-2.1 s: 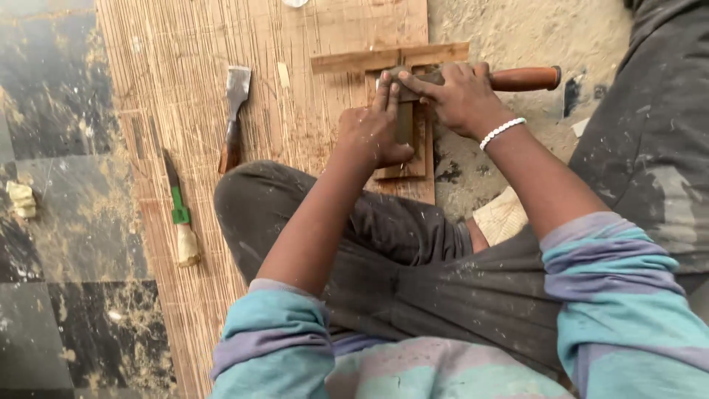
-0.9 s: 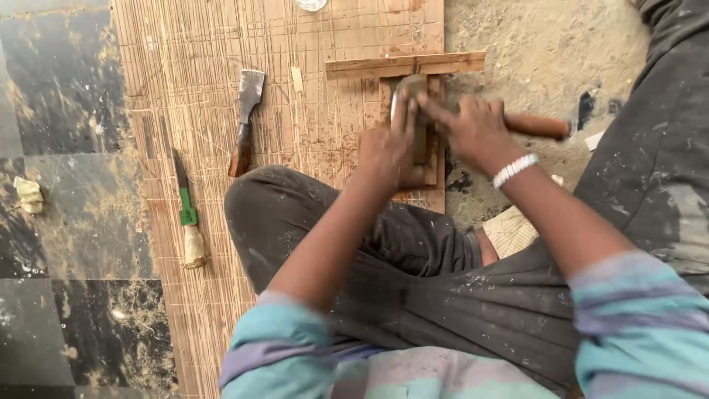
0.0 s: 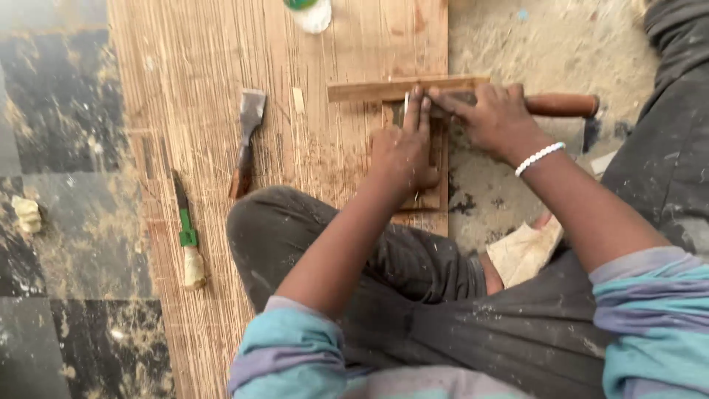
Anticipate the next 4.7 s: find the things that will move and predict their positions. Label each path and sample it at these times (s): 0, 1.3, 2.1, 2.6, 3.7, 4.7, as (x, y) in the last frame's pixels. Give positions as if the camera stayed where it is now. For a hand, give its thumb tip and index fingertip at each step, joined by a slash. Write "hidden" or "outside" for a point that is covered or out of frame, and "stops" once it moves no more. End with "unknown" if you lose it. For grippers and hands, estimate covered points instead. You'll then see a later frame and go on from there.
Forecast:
long chisel with reddish-brown wooden handle: (501, 104) (532, 141) (522, 172) (517, 184) (517, 102) hidden
clear plastic water bottle with green label: (308, 10) (308, 10) (308, 10) (308, 10) (308, 10) outside
left hand: (427, 178)/(422, 101) (449, 208)/(439, 144) (443, 224)/(432, 155) (442, 234)/(441, 161) (305, 51)/(322, 61) (314, 50)/(336, 52)
right hand: (465, 129)/(428, 98) (457, 161)/(451, 137) (466, 180)/(440, 151) (452, 194)/(445, 171) (492, 90)/(510, 70) outside

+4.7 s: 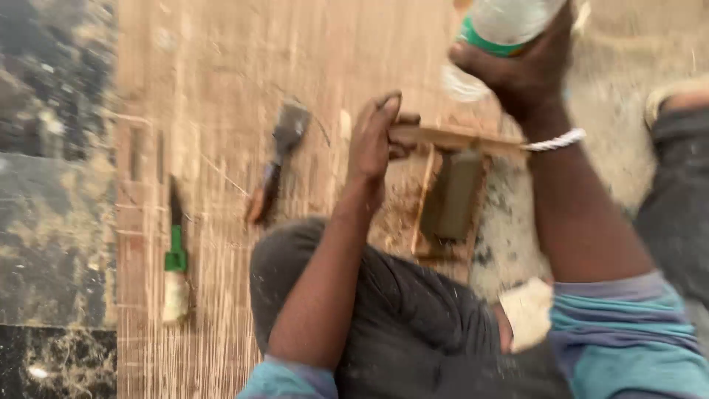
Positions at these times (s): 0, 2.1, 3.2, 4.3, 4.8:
long chisel with reddish-brown wooden handle: hidden hidden (551, 204) (538, 227) (536, 212)
clear plastic water bottle with green label: (498, 28) (422, 62) (464, 97) stops
left hand: (389, 96)/(399, 92) (481, 158)/(483, 141) (440, 147)/(437, 126) (464, 246)/(471, 192) (476, 242)/(464, 188)
right hand: (460, 56)/outside (443, 58)/(456, 59) (519, 213)/(546, 160) (500, 203)/(501, 208) (488, 219)/(478, 185)

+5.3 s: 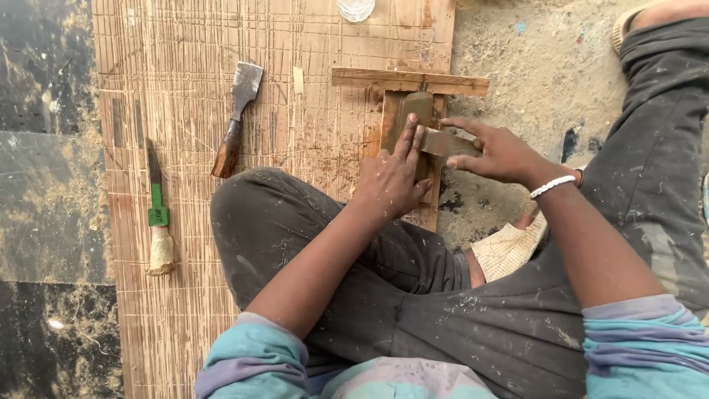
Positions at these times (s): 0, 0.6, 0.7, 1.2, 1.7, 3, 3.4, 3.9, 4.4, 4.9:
long chisel with reddish-brown wooden handle: (501, 157) (516, 149) (512, 137) (496, 134) (515, 113) (506, 172) (515, 146) (505, 134) (502, 139) (510, 144)
left hand: (428, 185)/(420, 122) (449, 189)/(419, 133) (450, 174)/(417, 117) (441, 173)/(412, 106) (427, 175)/(417, 106) (425, 213)/(416, 147) (428, 184)/(420, 120) (427, 163)/(416, 102) (424, 168)/(421, 103) (412, 184)/(415, 115)
right hand: (453, 159)/(449, 125) (441, 154)/(435, 130) (443, 145)/(435, 120) (435, 134)/(421, 106) (436, 124)/(429, 92) (441, 174)/(422, 144) (438, 148)/(433, 122) (428, 136)/(428, 103) (435, 136)/(433, 108) (431, 141)/(426, 116)

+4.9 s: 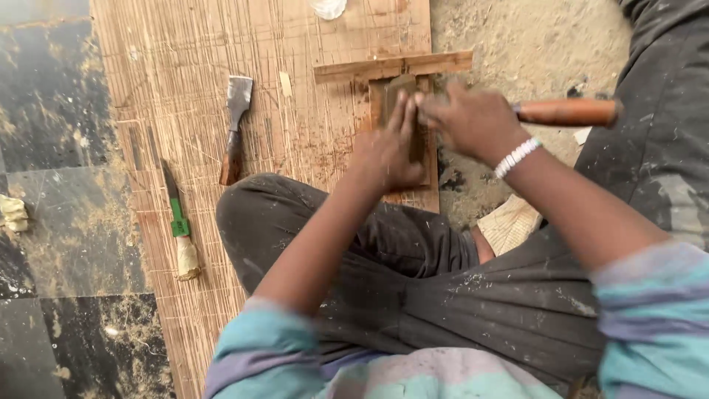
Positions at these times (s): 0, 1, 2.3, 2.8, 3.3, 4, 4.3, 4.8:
long chisel with reddish-brown wooden handle: (512, 111) (514, 78) (492, 150) (485, 144) (481, 130) (502, 81) (489, 97) (467, 121)
left hand: (417, 168)/(411, 99) (424, 147)/(412, 75) (423, 220)/(413, 153) (416, 196)/(404, 138) (419, 182)/(401, 126) (443, 150)/(431, 90) (412, 187)/(414, 154) (383, 193)/(384, 152)
right hand: (431, 122)/(422, 99) (426, 96)/(424, 78) (445, 157)/(424, 140) (452, 150)/(416, 130) (444, 134)/(411, 116) (456, 97)/(440, 71) (440, 122)/(426, 102) (416, 131)/(399, 107)

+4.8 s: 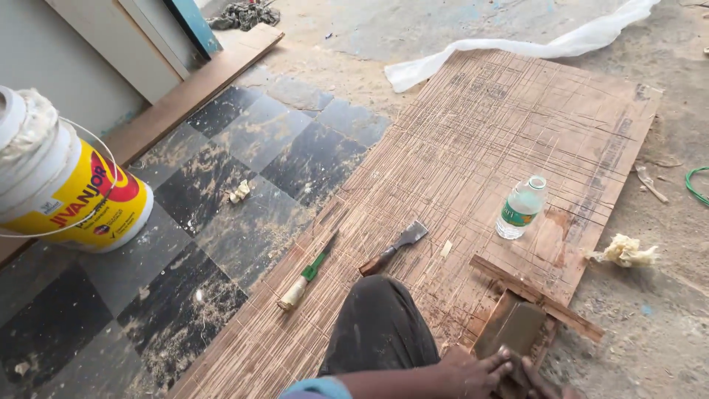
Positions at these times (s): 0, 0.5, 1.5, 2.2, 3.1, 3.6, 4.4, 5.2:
long chisel with reddish-brown wooden handle: outside outside outside (606, 392) (626, 390) (624, 391) outside outside
left hand: (492, 397)/(508, 366) outside/(516, 362) outside/(518, 363) (517, 392)/(535, 339) (534, 389)/(547, 337) (547, 388)/(548, 334) outside/(524, 371) outside/(524, 360)
right hand: (536, 374)/(532, 344) outside/(540, 372) outside/(540, 367) (552, 377)/(546, 338) (579, 381)/(561, 339) (571, 369)/(559, 332) outside/(542, 357) (556, 397)/(542, 355)

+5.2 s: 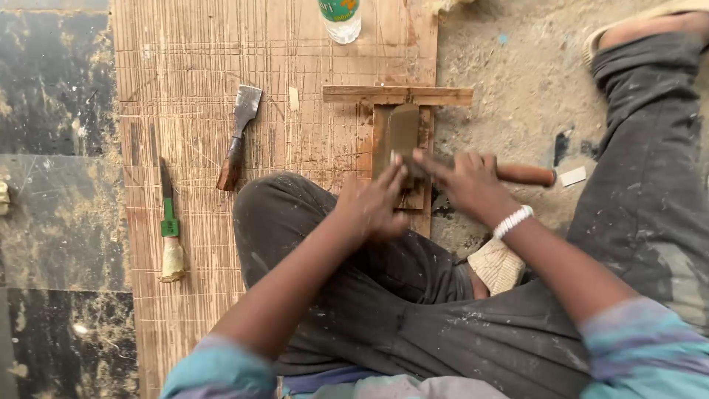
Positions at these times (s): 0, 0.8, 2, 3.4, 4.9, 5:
long chisel with reddish-brown wooden handle: (474, 168) (476, 131) (472, 172) (481, 133) (478, 145) (474, 157)
left hand: (405, 216)/(399, 169) (409, 182)/(407, 124) (398, 219)/(399, 166) (420, 184)/(407, 129) (415, 192)/(407, 138) (414, 204)/(405, 147)
right hand: (438, 179)/(413, 152) (439, 141)/(417, 111) (438, 181)/(413, 155) (456, 142)/(420, 114) (443, 153)/(419, 125) (440, 163)/(416, 137)

